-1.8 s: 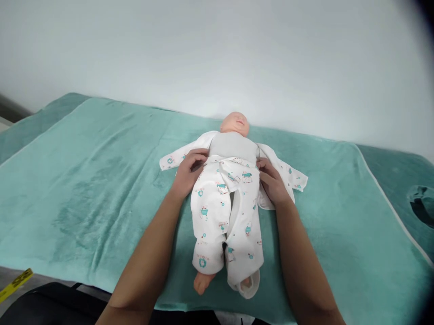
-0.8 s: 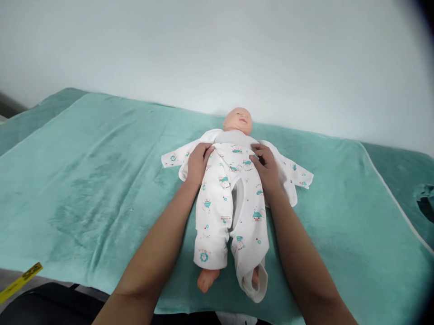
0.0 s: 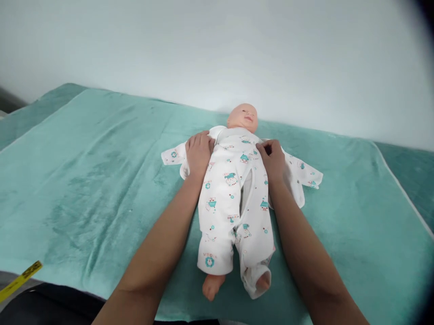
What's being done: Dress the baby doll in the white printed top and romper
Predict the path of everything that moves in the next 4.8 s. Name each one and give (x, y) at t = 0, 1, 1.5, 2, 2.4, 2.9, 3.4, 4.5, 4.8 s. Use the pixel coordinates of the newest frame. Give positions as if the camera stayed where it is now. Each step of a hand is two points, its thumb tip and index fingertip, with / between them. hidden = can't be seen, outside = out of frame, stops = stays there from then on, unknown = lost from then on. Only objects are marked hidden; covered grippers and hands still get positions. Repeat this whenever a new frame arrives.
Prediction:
white printed romper pants: (233, 190) (243, 227) (242, 228) (235, 241) (232, 258) (228, 234) (228, 211) (230, 196) (230, 197)
left hand: (213, 140)/(212, 141) (204, 283)/(205, 272) (206, 261)/(208, 248) (193, 315)/(201, 298) outside (203, 185)/(207, 173) (220, 153)/(216, 154) (217, 141)/(218, 146) (217, 144)/(217, 148)
right hand: (260, 146)/(262, 148) (264, 319)/(263, 318) outside/(237, 319) (223, 312)/(216, 313) outside (278, 208)/(273, 199) (259, 158)/(260, 156) (257, 148)/(259, 151) (261, 155)/(260, 156)

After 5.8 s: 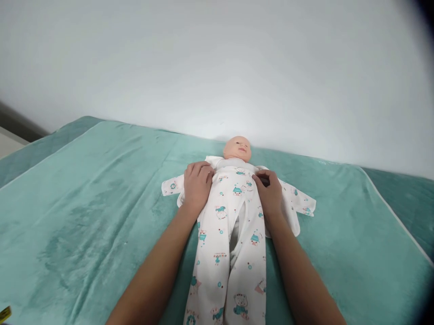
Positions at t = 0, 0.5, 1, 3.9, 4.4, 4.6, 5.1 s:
white printed romper pants: (228, 230) (229, 229) (231, 229) (236, 269) (249, 287) (247, 262) (253, 277)
white printed baby top: (287, 199) (287, 199) (287, 199) (287, 199) (287, 199) (287, 199) (276, 196)
left hand: (211, 173)/(214, 173) (212, 184)/(217, 181) (214, 199)/(221, 192) (219, 238)/(226, 228) (223, 243)/(230, 225) (221, 238)/(229, 222) (218, 245)/(220, 243)
right hand: (258, 177)/(258, 174) (260, 191)/(256, 192) (257, 200)/(250, 187) (246, 247)/(242, 228) (246, 287)/(246, 283) unknown

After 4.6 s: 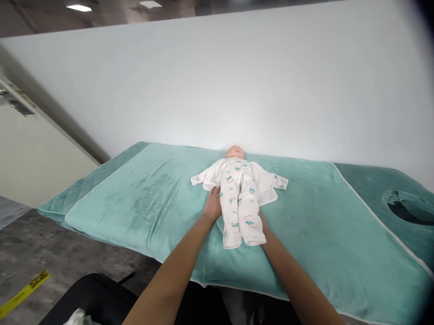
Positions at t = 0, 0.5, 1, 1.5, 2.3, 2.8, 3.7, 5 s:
white printed romper pants: (239, 200) (242, 205) (239, 210) (239, 210) (239, 210) (239, 210) (239, 210) (235, 220)
white printed baby top: (261, 180) (261, 177) (261, 183) (263, 183) (233, 180) (234, 180) (239, 183) (242, 181)
left hand: (227, 200)/(231, 192) (225, 202)/(227, 204) (206, 196)/(207, 195) (204, 189)/(202, 189) stops

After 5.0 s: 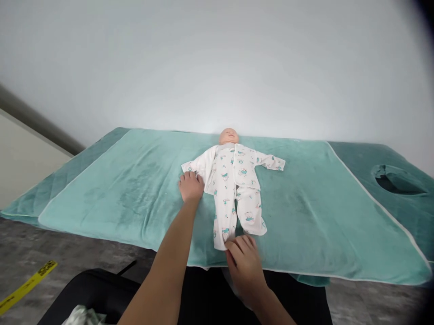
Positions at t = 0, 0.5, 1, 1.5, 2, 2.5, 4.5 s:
left hand: (198, 176)/(195, 175) (197, 176)/(195, 175) (197, 176)/(195, 175) (197, 176)/(195, 175) (191, 175)/(190, 174) (193, 172)/(190, 169) (221, 141)/(222, 141)
right hand: (230, 249)/(223, 247) (258, 234)/(252, 226) (256, 245)/(246, 240) (248, 218)/(252, 222) (246, 169)/(245, 165) (247, 168)/(243, 162) (253, 163)/(251, 162)

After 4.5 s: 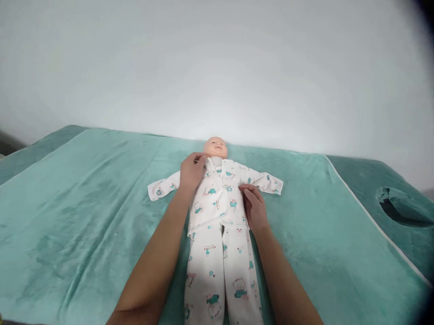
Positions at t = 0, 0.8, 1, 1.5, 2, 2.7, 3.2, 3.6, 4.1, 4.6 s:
left hand: (205, 157)/(207, 156) (214, 153)/(218, 153) (212, 156)/(214, 155) (216, 155)/(217, 159) (216, 156)/(216, 158) (216, 158)/(216, 157) (217, 160)/(220, 154) (213, 165)/(219, 155) (214, 164)/(219, 152) (215, 161)/(219, 158)
right hand: (246, 192)/(243, 189) (224, 154)/(224, 161) (223, 151)/(222, 158) (222, 153)/(221, 158) (219, 158)/(219, 158) (224, 157)/(221, 159) (218, 162)/(221, 157) stops

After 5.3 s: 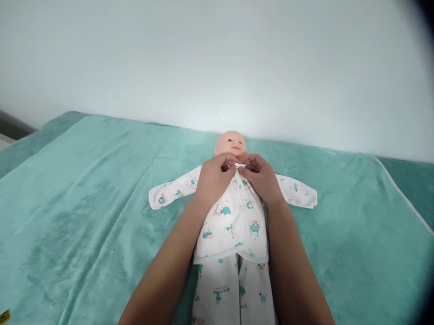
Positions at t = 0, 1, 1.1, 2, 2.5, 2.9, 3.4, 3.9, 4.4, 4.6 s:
left hand: (233, 167)/(238, 163) (229, 166)/(237, 165) (229, 167)/(236, 166) (232, 164)/(233, 168) (227, 184)/(234, 182) (232, 195)/(234, 197) (232, 192)/(233, 195) (244, 188)/(247, 193) (237, 188)/(234, 195) (236, 188)/(235, 198)
right hand: (241, 169)/(241, 162) (240, 171)/(241, 165) (240, 171)/(241, 164) (239, 164)/(239, 160) (234, 188)/(245, 193) (236, 202)/(243, 204) (249, 194)/(248, 202) (245, 189)/(244, 198) (242, 189)/(241, 195) (243, 188)/(241, 194)

